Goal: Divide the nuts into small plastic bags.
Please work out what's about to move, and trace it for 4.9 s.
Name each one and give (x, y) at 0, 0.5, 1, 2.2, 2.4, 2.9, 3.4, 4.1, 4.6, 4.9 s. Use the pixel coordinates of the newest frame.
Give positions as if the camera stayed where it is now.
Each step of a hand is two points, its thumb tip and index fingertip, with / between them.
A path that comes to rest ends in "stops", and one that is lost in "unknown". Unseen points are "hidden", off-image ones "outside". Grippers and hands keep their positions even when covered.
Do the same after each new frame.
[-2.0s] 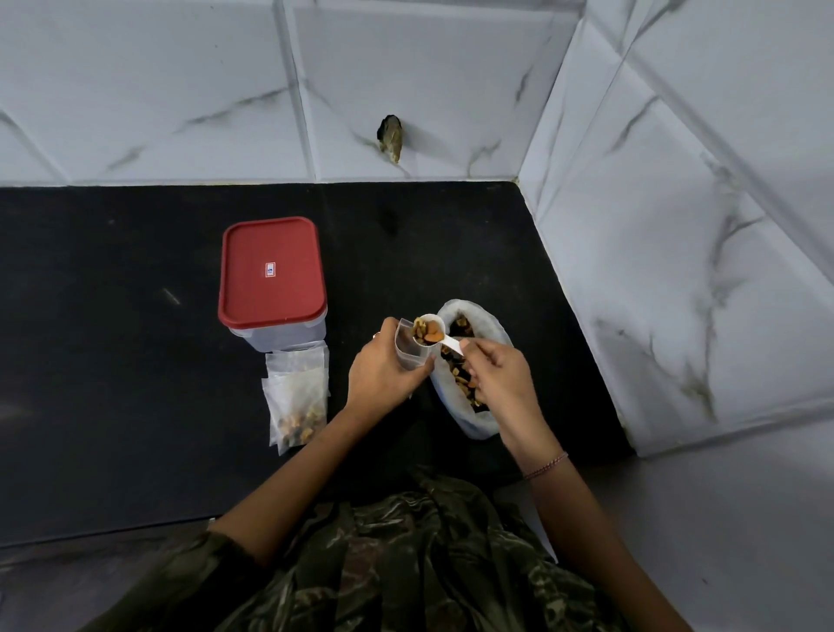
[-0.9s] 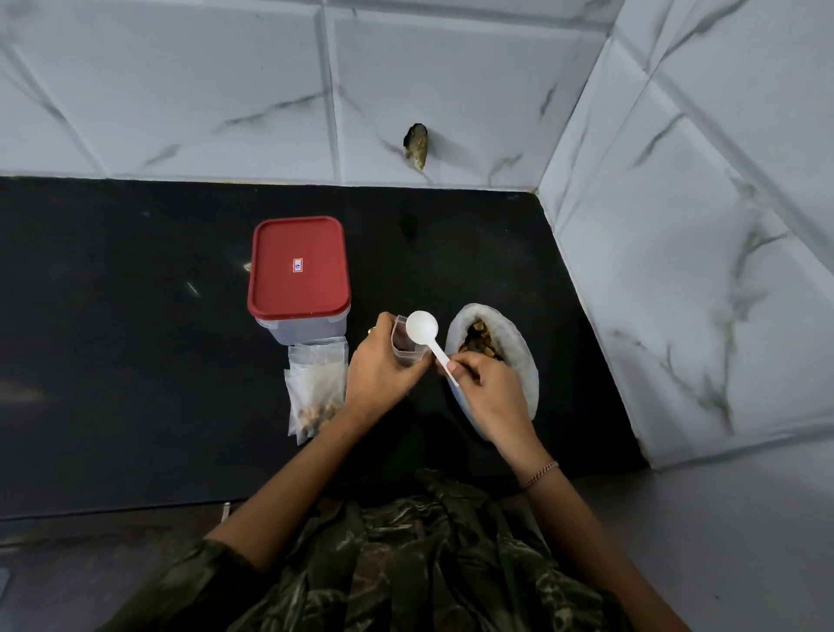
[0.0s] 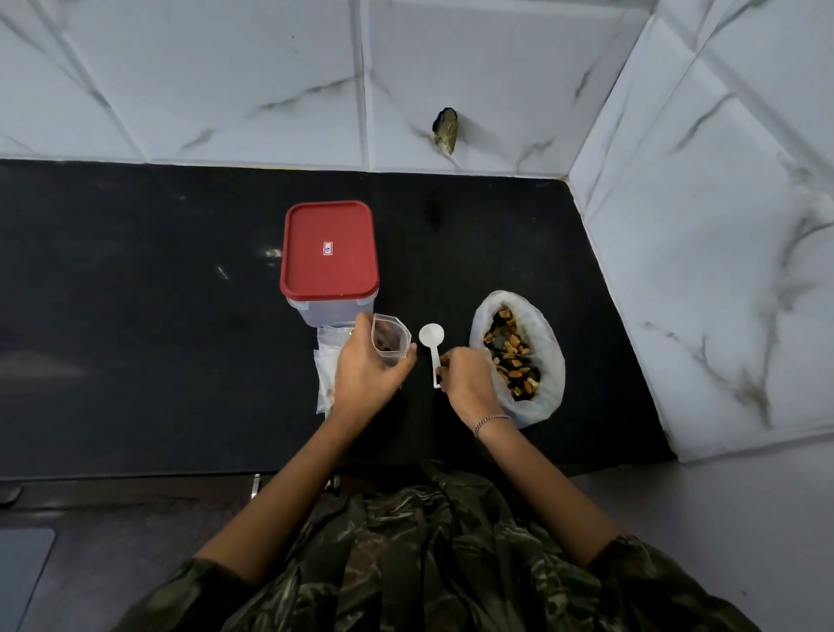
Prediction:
small clear zip bag: (390, 339) (390, 337) (410, 337) (382, 346) (380, 362) (372, 375) (361, 387) (350, 403) stops
left hand: (416, 343)/(389, 332) (420, 341)/(393, 327) (396, 331)/(396, 319) (361, 332)/(363, 333) (369, 347)/(370, 343) (368, 365)/(363, 365) (361, 374)/(361, 378) (324, 378)/(333, 393) (326, 375)/(322, 368) (336, 402)/(326, 366)
right hand: (451, 364)/(447, 368) (412, 342)/(410, 322) (436, 316)/(424, 309) (384, 335)/(386, 328) (378, 346)/(382, 343) (380, 362)/(381, 357) (380, 369)/(377, 368) (377, 374)/(376, 379) (358, 422)/(351, 390) (353, 418)/(349, 387)

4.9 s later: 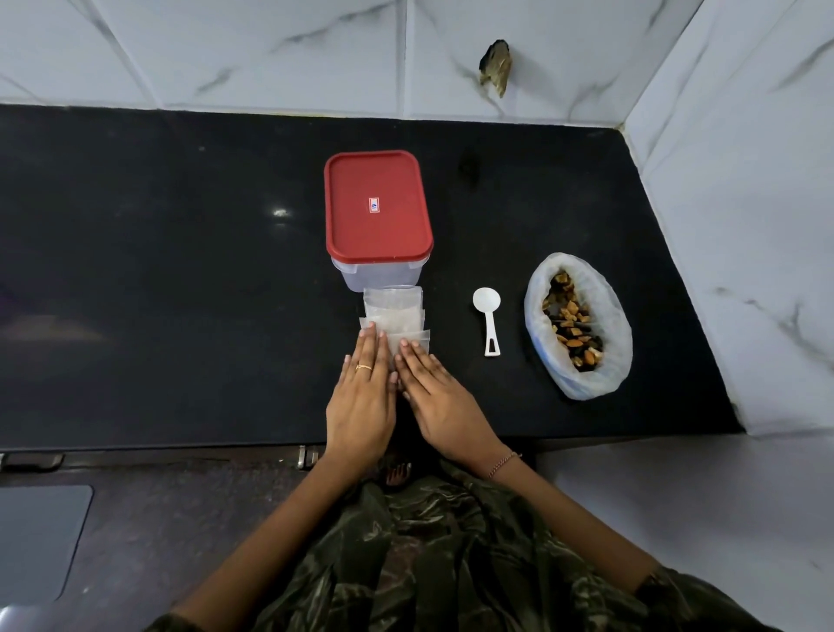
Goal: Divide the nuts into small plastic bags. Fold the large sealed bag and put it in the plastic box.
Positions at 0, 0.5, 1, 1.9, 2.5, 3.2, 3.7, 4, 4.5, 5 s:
small clear zip bag: (396, 367) (396, 367) (419, 363) stops
large blue-zip bag of nuts: (577, 326) (577, 326) (577, 326) (577, 326) (576, 320) (577, 311) (566, 305) (566, 303) (564, 315) (572, 319)
left hand: (390, 372)/(376, 334) (388, 372)/(379, 338) (392, 357)/(370, 321) (564, 379)/(569, 376) (584, 362)/(564, 358) (572, 339)/(586, 345) (577, 364)/(553, 357) (580, 374)/(557, 377) (574, 380)/(553, 381) (576, 384)/(560, 383)
right hand: (407, 388)/(400, 356) (412, 386)/(399, 351) (410, 376)/(410, 330) (625, 383)/(605, 376) (596, 359)/(607, 354) (604, 359)/(596, 326) (574, 356)/(564, 350) (583, 359)/(575, 329) (610, 299)/(593, 291) (608, 270)/(601, 271)

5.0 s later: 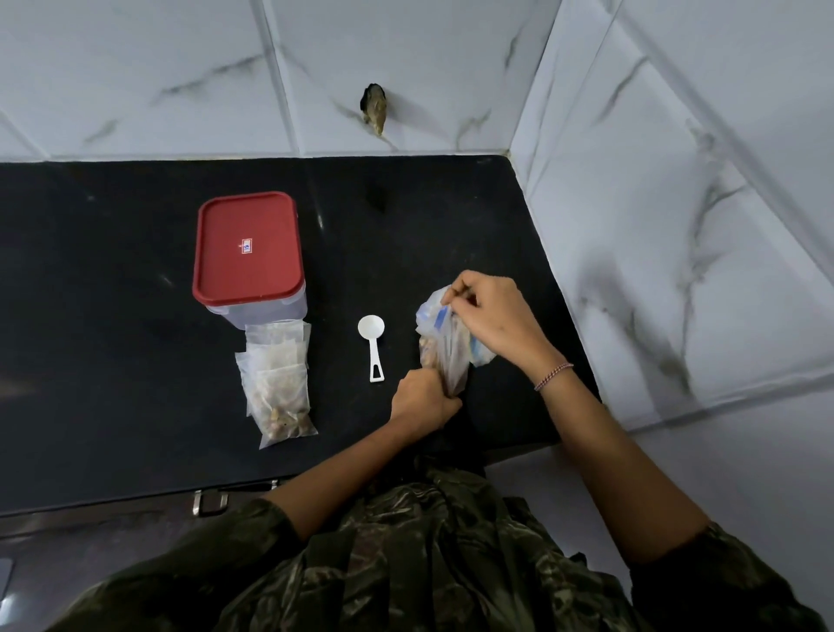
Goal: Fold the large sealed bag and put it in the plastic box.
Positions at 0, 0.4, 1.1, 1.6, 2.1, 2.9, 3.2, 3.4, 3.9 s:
large blue-zip bag of nuts: (450, 339) (449, 343) (447, 323) (445, 329) (439, 326) (433, 320) (430, 320) (430, 317) (436, 305)
left hand: (456, 401)/(440, 401) (435, 397)/(429, 401) (412, 292)/(424, 303) (430, 297)/(424, 294) (429, 263)/(431, 277) (426, 270)/(426, 260) (420, 249)/(418, 239) (426, 241)/(413, 238) (433, 245)/(429, 243)
right hand: (453, 294)/(445, 296) (467, 299)/(452, 308) (494, 289)/(475, 290) (465, 285)/(455, 297) (467, 271)/(468, 269) (441, 263)/(442, 265) (438, 263)/(437, 258) (438, 247)/(445, 223) (452, 233)/(448, 246)

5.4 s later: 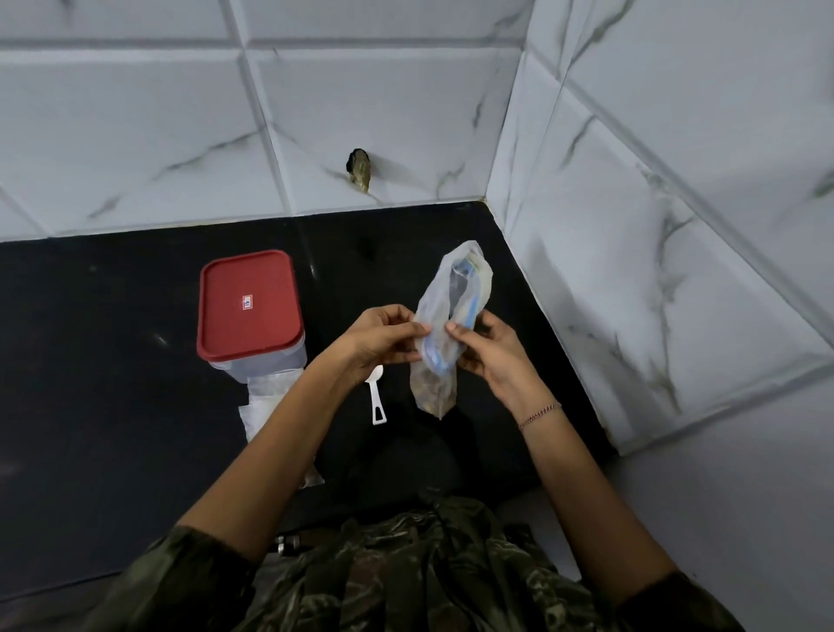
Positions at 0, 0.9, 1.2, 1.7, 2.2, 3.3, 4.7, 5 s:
left hand: (431, 329)/(422, 326) (424, 324)/(410, 313) (435, 326)/(424, 326) (438, 323)/(450, 296) (437, 292)/(444, 281) (462, 251)/(463, 274) (447, 261)/(439, 261) (438, 239)/(445, 221)
right hand: (446, 324)/(448, 309) (437, 329)/(456, 297) (450, 311)/(455, 286) (446, 341)/(447, 305) (466, 296)/(457, 278) (478, 261)/(471, 268) (451, 268)/(458, 260) (452, 248)/(459, 219)

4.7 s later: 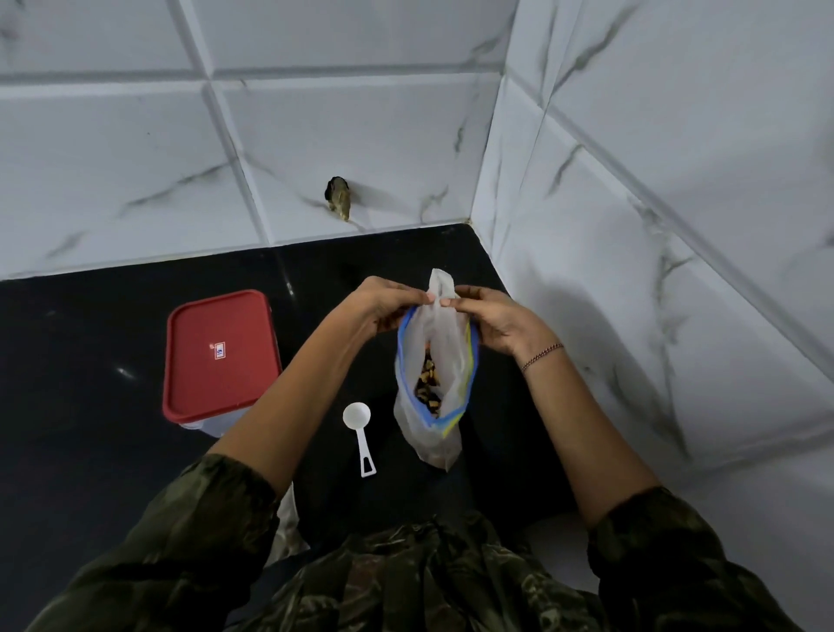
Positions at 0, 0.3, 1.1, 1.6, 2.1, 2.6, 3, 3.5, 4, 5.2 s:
large blue-zip bag of nuts: (435, 374) (440, 372) (431, 365) (430, 355) (444, 341) (415, 300) (387, 293) (388, 283) (391, 282) (360, 291)
left hand: (434, 300)/(426, 300) (424, 278)/(431, 259) (418, 263)/(412, 264) (383, 225)/(412, 221) (376, 198)/(377, 199) (307, 239)/(319, 223) (310, 232)/(292, 214) (326, 317)/(330, 295) (312, 339)/(317, 341) (406, 209)/(385, 194)
right hand: (439, 306)/(446, 295) (439, 287)/(445, 255) (435, 265)/(418, 245) (403, 303)/(418, 306) (510, 330)/(535, 332) (522, 240)/(521, 234) (368, 217)/(371, 185) (325, 186)/(343, 190) (341, 168)/(355, 179) (394, 199)/(407, 179)

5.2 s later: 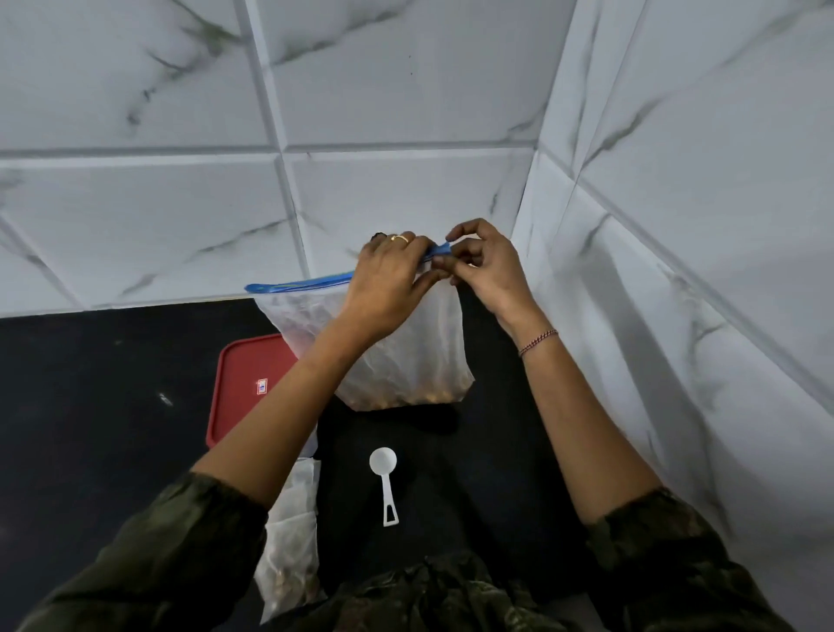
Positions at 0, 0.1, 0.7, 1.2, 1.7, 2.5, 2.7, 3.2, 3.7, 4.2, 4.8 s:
large blue-zip bag of nuts: (397, 339) (396, 341) (389, 339) (391, 344) (396, 349) (400, 341) (396, 344) (397, 367) (397, 381) (398, 388) (400, 405)
left hand: (444, 267)/(426, 253) (439, 262)/(425, 264) (436, 252)/(420, 260) (446, 266)/(432, 272) (452, 282)/(445, 267) (384, 293)/(389, 282) (394, 288)/(408, 269) (395, 319)/(390, 306) (388, 333)/(391, 328) (385, 355)/(375, 365) (401, 389)/(389, 376)
right hand: (434, 258)/(447, 241) (448, 261)/(457, 248) (457, 382)/(457, 381) (455, 389)/(450, 380) (465, 370)/(462, 362) (500, 265)/(502, 263) (414, 318)/(423, 281) (409, 324)/(405, 314) (412, 356)/(407, 337) (410, 354)/(406, 338) (416, 386)/(412, 387)

